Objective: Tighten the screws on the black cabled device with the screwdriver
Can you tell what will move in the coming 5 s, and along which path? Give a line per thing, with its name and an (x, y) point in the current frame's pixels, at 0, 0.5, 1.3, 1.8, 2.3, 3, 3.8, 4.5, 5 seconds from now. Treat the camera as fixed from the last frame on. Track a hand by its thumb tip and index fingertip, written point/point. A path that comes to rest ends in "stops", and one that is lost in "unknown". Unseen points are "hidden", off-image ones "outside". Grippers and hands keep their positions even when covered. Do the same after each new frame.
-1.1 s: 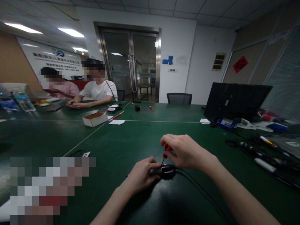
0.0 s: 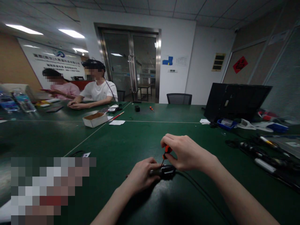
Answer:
right hand: (166, 155)/(163, 150) (163, 155)/(166, 150) (166, 153)/(161, 148) (163, 154)/(165, 149) (160, 154)/(167, 148) (163, 154)/(163, 149) (166, 151)/(162, 146) (165, 151)/(162, 144) (167, 152)/(163, 148)

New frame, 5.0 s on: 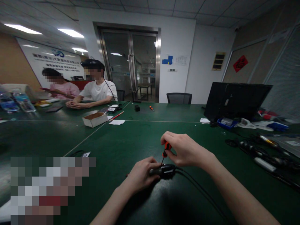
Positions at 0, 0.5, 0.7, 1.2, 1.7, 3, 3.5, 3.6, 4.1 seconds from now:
right hand: (167, 152)/(163, 147) (160, 150)/(167, 147) (166, 152)/(162, 148) (161, 153)/(165, 149) (159, 154)/(162, 147) (158, 152)/(160, 144) (163, 151)/(160, 145) stops

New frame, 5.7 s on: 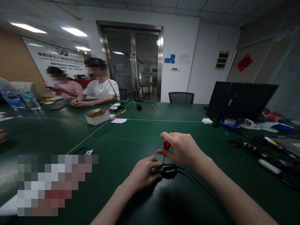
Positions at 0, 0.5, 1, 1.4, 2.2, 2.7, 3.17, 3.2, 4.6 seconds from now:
left hand: (158, 177)/(166, 168) (159, 177)/(165, 170) (159, 177)/(165, 168) (158, 177)/(164, 170) (159, 177)/(164, 169) (159, 176)/(165, 169) (161, 175)/(164, 169) (162, 175)/(164, 169) (162, 171)/(164, 171)
right hand: (159, 150)/(163, 142) (166, 152)/(161, 146) (158, 145)/(163, 142) (165, 152)/(159, 146) (163, 148)/(163, 141) (161, 141)/(161, 145) (162, 149)/(163, 143) (162, 149)/(163, 143) (161, 149)/(157, 141)

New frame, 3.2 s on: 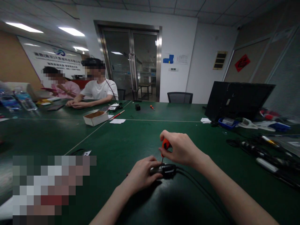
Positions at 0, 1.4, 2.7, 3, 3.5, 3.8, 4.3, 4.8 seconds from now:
left hand: (161, 175)/(163, 169) (160, 171)/(163, 171) (160, 171)/(161, 168) (160, 171)/(160, 168) (160, 171)/(161, 169) (160, 171)/(161, 168) (161, 171)/(161, 169) (159, 169)/(161, 168)
right hand: (161, 149)/(161, 143) (160, 149)/(155, 141) (161, 153)/(162, 146) stops

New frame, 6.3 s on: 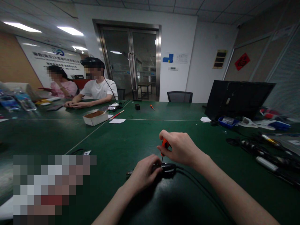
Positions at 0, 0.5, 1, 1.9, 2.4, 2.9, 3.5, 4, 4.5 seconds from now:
right hand: (159, 147)/(161, 142) (160, 147)/(161, 142) (159, 147)/(162, 142) (157, 136)/(159, 132) (155, 139)/(161, 131) (158, 138)/(157, 135) (160, 137)/(157, 132) (159, 139)/(161, 133) (159, 139)/(164, 131)

